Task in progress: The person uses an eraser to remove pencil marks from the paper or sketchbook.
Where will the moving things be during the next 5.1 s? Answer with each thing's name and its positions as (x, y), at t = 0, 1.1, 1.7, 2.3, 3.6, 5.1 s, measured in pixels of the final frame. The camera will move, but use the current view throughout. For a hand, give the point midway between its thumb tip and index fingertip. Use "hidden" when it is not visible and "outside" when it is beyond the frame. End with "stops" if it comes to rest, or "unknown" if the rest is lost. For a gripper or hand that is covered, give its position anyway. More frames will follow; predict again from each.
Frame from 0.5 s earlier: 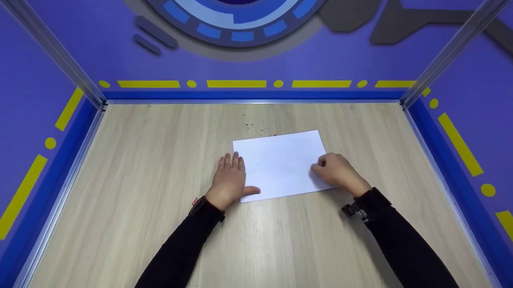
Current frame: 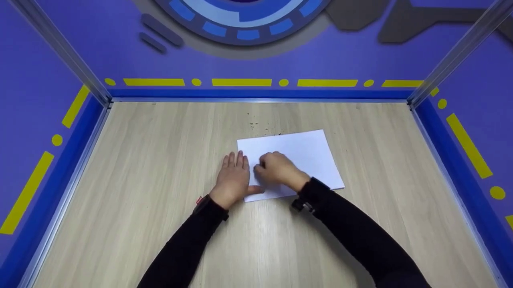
small dark eraser: (261, 165) (328, 162) (261, 177) (261, 158) (259, 155) (320, 156)
right hand: (265, 173) (332, 169) (267, 184) (264, 166) (263, 164) (323, 164)

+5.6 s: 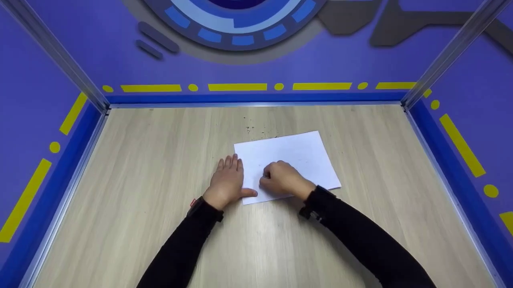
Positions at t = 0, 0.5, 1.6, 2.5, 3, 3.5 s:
small dark eraser: (265, 176) (323, 168) hidden (312, 160) (335, 154) (337, 150)
left hand: (251, 179) (252, 179) (252, 179) (249, 178) (246, 177) (251, 163)
right hand: (273, 184) (325, 176) unknown

